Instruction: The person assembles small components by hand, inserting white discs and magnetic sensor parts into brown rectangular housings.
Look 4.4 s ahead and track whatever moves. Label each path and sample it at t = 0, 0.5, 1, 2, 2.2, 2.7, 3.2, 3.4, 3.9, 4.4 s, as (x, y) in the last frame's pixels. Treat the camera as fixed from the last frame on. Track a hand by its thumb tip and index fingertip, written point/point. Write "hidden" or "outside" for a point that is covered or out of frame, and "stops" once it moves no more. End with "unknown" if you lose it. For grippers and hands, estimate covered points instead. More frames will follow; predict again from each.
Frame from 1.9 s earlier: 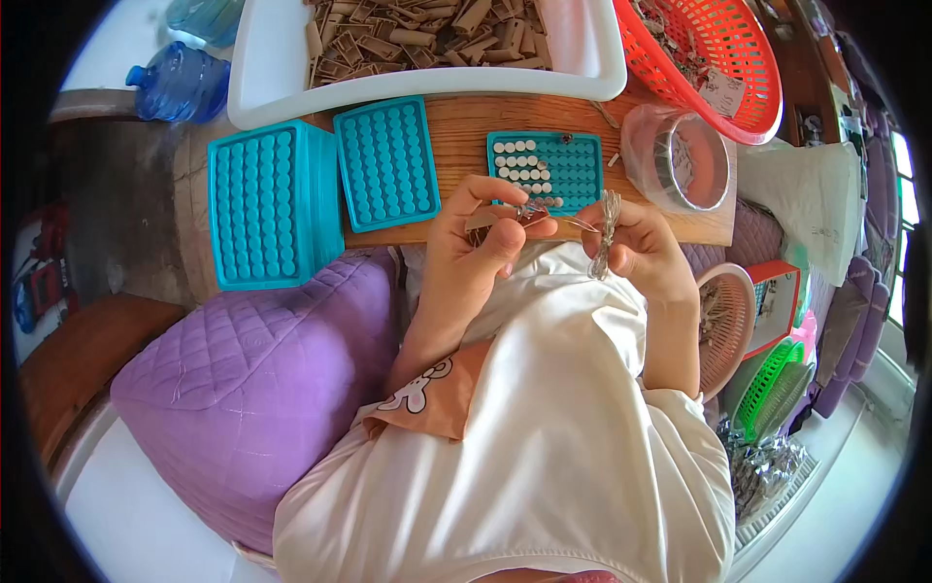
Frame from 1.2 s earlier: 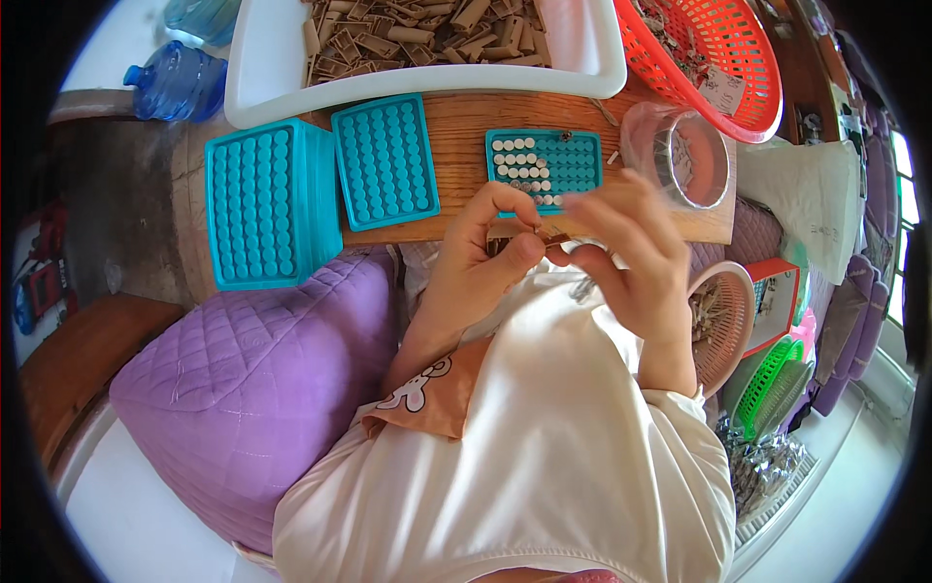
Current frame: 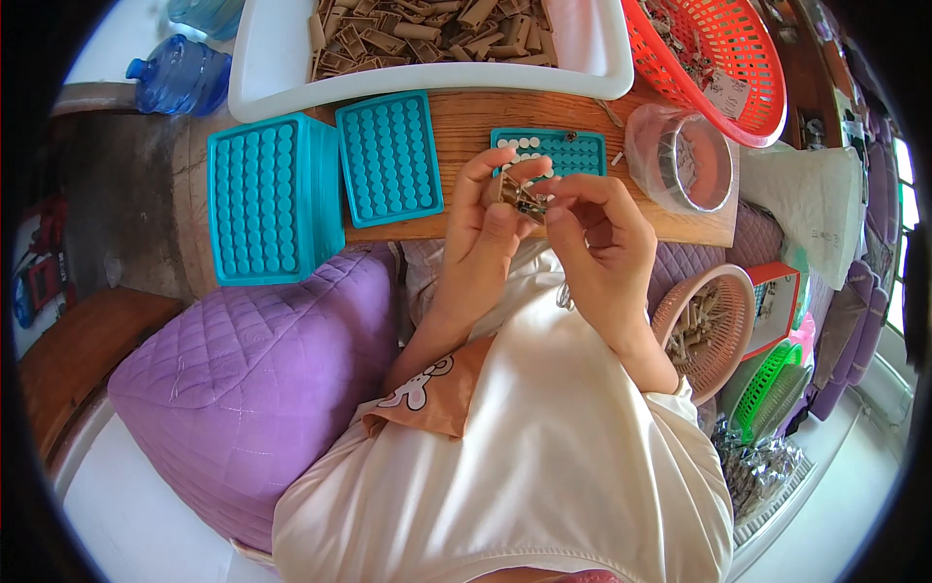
brown plastic housing half: (517, 198) (509, 196) (494, 200) (519, 182) (485, 175) (500, 189) (499, 193) (493, 193) (511, 195) (492, 191)
LED wire bundle with switch: (566, 291) (569, 272) (541, 267) hidden hidden hidden hidden hidden hidden hidden
silver button cell: hidden hidden hidden hidden hidden (545, 157) (515, 175) (494, 178) (510, 181) (492, 175)
silver button cell: hidden hidden hidden hidden hidden hidden hidden hidden (531, 182) (493, 179)
left hand: (497, 198)/(509, 157) (518, 224)/(522, 166) (466, 199)/(480, 159) (527, 198)/(520, 151) (481, 171)/(478, 133) (494, 178)/(499, 148) (501, 185)/(510, 164) (491, 185)/(508, 169) (509, 188)/(522, 168) (491, 180)/(506, 166)
right hand: (553, 212)/(554, 196) (537, 229)/(542, 210) (536, 228)/(539, 199) (530, 199)/(544, 163) (578, 161)/(582, 138) (554, 164)/(553, 146) (540, 188)/(542, 170) (566, 170)/(570, 150) (541, 191)/(554, 179) (564, 178)/(569, 159)

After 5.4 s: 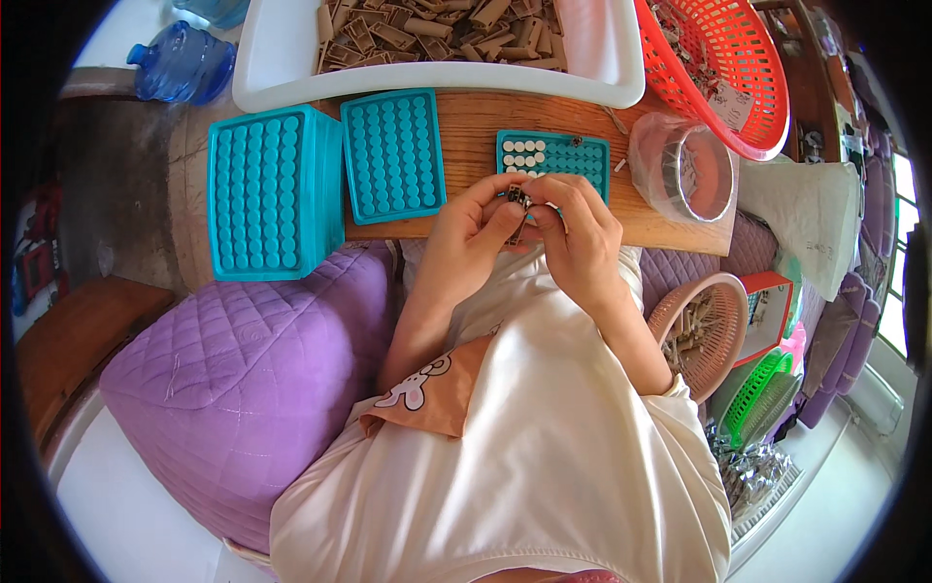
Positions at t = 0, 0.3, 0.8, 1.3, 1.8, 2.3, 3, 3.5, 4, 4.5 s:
brown plastic housing half: (515, 207) (528, 228) (494, 212) (449, 185) (447, 205) (440, 197) (414, 169) (433, 173) (506, 179) (474, 164)
LED wire bundle with switch: hidden hidden hidden hidden hidden hidden (455, 179) (475, 167) (493, 155) (516, 141)
brown plastic housing cover: hidden hidden hidden hidden hidden hidden outside (674, 121) (632, 157) (615, 157)
left hand: (518, 203)/(526, 180) (525, 238)/(532, 213) (503, 228)/(503, 192) (450, 187)/(458, 167) (458, 218)/(469, 192) (448, 209)/(459, 180) (421, 170)/(429, 149) (418, 161)/(440, 141) (496, 179)/(500, 141) (457, 175)/(453, 123)
right hand: (542, 205)/(535, 185) (543, 233)/(533, 194) (516, 214)/(494, 164) outside outside outside outside (669, 124)/(647, 107) (639, 185)/(613, 155) (623, 186)/(596, 159)

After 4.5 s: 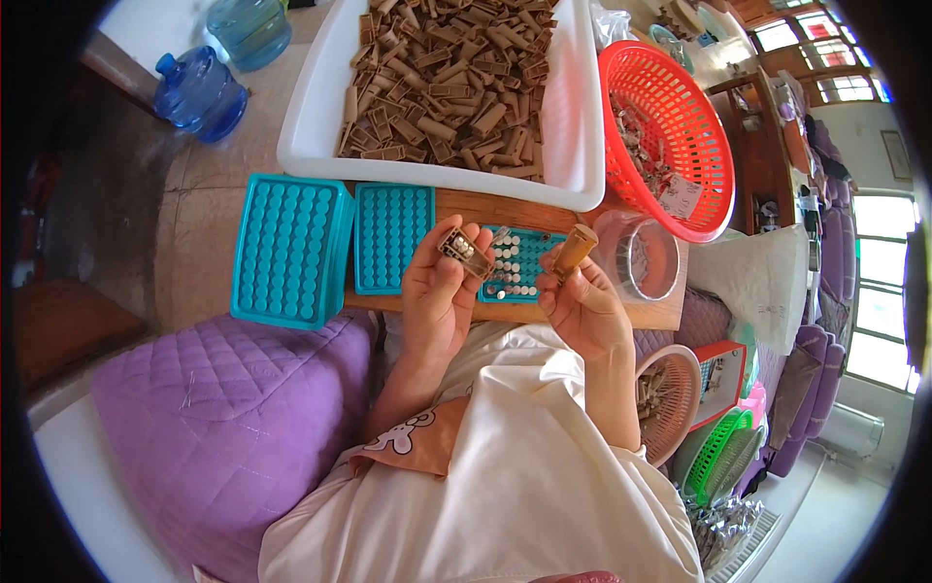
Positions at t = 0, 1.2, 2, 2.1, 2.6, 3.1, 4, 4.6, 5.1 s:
brown plastic housing half: (466, 254) (479, 259) (456, 271) (450, 271) (472, 262) (472, 270) (489, 271) (505, 289) (498, 293)
LED wire bundle with switch: (499, 238) (505, 243) (503, 256) (498, 253) (500, 264) (505, 272) (515, 332) (517, 338) (515, 342)
brown plastic housing cover: (574, 251) (489, 259) (463, 269) (457, 269) (478, 261) (477, 268) (493, 270) (509, 288) (502, 292)
small white plastic tab: hidden hidden hidden hidden hidden (649, 249) (659, 244) (525, 276) (518, 283)
left hand: (454, 261)/(452, 219) (484, 274)/(476, 234) (463, 266)/(471, 245) (449, 261)/(460, 241) (462, 267)/(479, 237) (465, 265)/(489, 251) (466, 258)/(502, 250) (489, 270)/(520, 265) (482, 275)/(514, 270)
right hand: (579, 273)/(559, 253) (497, 280)/(501, 253) (507, 303)/(501, 276) (534, 301)/(523, 274) (634, 251)/(634, 244) (658, 250)/(653, 244) (670, 242)/(667, 236) (539, 277)/(541, 273) (532, 286)/(535, 281)

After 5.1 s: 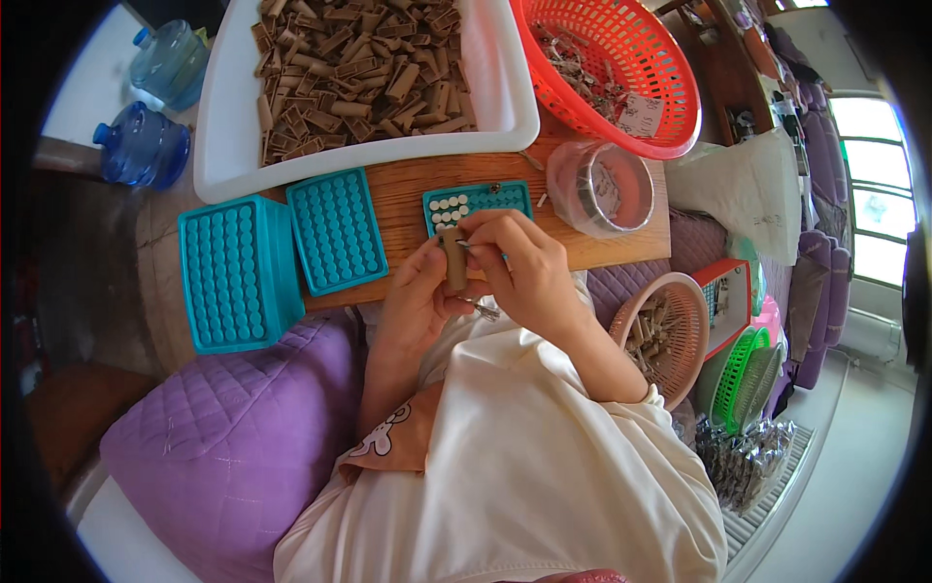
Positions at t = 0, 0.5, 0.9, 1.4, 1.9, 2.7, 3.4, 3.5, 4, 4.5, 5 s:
brown plastic housing half: (451, 259) (448, 262) (459, 262) (462, 267) (471, 270) (482, 265) (504, 300) (501, 298) (588, 275) hidden hidden
LED wire bundle with switch: (482, 309) (482, 309) (483, 309) hidden hidden (530, 290) (537, 318) hidden hidden hidden hidden
brown plastic housing cover: (456, 258) (451, 261) (462, 260) (465, 265) (474, 269) (486, 262) (504, 297) (501, 295) (588, 272) hidden hidden
small white plastic tab: (465, 245) (462, 244) (476, 246) (478, 251) (488, 253) hidden hidden hidden hidden hidden hidden
left hand: (428, 245)/(465, 232) (438, 247)/(463, 236) (440, 247)/(475, 236) (459, 250)/(480, 243) (466, 254)/(488, 250) (486, 275)/(480, 245) (516, 309)/(470, 309) (512, 308)/(466, 313) (543, 321)/(521, 289) (514, 298)/(505, 271) (506, 295)/(497, 268)
right hand: (481, 245)/(483, 239) (474, 249)/(476, 241) (494, 248)/(497, 246) (489, 254)/(489, 246) (492, 254)/(497, 255) (505, 290)/(518, 248) (529, 293)/(515, 272) (526, 294)/(512, 273) (609, 286)/(598, 259) (643, 181)/(630, 155) (453, 11)/(463, 10)

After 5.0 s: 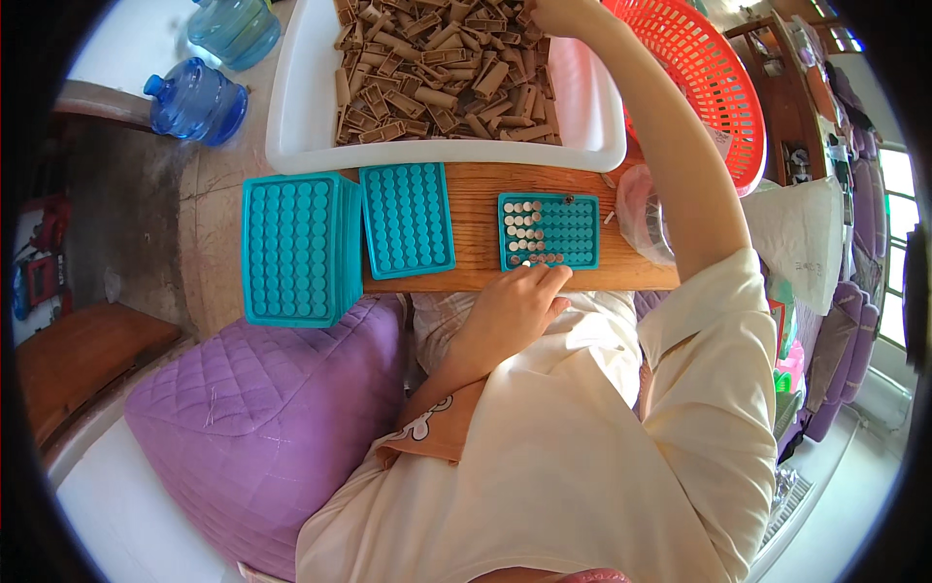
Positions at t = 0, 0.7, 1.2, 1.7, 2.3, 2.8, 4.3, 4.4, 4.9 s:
brown plastic housing half: (530, 15) (502, 243) (532, 273) (532, 286) (542, 287) (522, 263) (522, 268) (516, 264) (507, 259)
LED wire bundle with switch: hidden hidden (600, 219) (561, 274) (572, 285) (549, 268) (579, 305) (579, 310) (550, 288)
left hand: (565, 305)/(561, 278) (497, 242)/(515, 223) (537, 277)/(549, 253) (561, 298)/(555, 274) (557, 295)/(555, 274) (524, 281)/(514, 230) (538, 291)/(530, 239) (528, 287)/(524, 232) (499, 266)/(482, 216)
right hand: (543, 14)/(552, 14) (587, 218)/(583, 194) (604, 215)/(608, 200) (569, 289)/(576, 266) (569, 297)/(584, 274) (550, 275)/(561, 266) (551, 283)/(551, 278) (548, 284)/(542, 276) (541, 279)/(544, 253)

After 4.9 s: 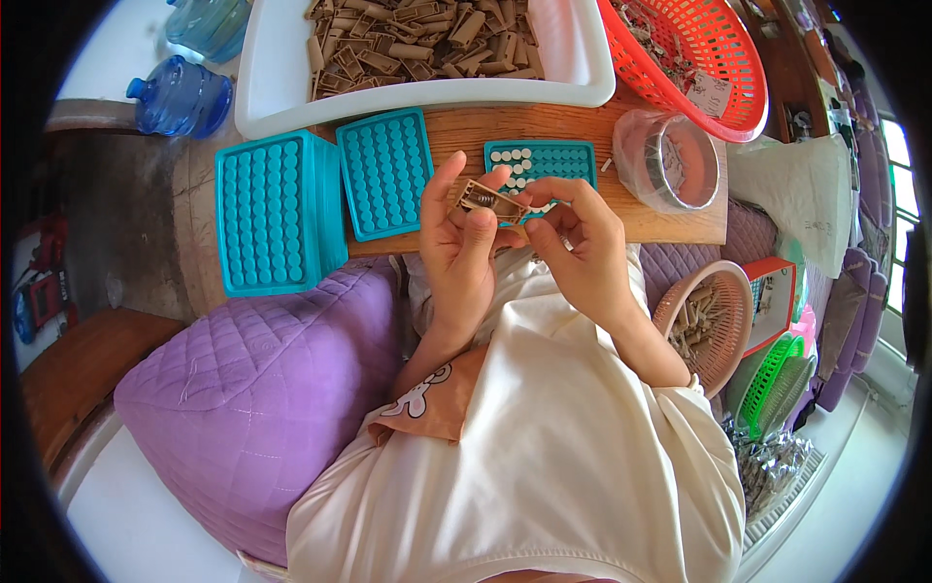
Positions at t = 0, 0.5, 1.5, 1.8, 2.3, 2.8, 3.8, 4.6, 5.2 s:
brown plastic housing half: (491, 203) (489, 199) (469, 190) (472, 193) (507, 208) (495, 210) (510, 206) (481, 201) (521, 212)
LED wire bundle with switch: (542, 233) (535, 256) hidden hidden hidden hidden hidden hidden hidden
silver button cell: hidden hidden hidden (559, 205) (531, 195) (496, 196) (511, 198) (481, 186) hidden
silver button cell: hidden hidden hidden hidden hidden hidden (527, 202) (481, 190) hidden
left hand: (481, 209)/(461, 160) (466, 196)/(472, 163) (465, 188)/(453, 157) (472, 189)/(463, 161) (508, 208)/(505, 177) (494, 205)/(504, 186) (510, 210)/(516, 188) (482, 193)/(491, 176) (524, 224)/(529, 198)
right hand: (533, 225)/(533, 195) (525, 228)/(517, 174) (566, 177)/(565, 156) (566, 208)/(560, 188) (545, 201)/(554, 183) (557, 203)/(556, 184) (547, 215)/(552, 198) (543, 214)/(540, 200) (539, 220)/(539, 207)

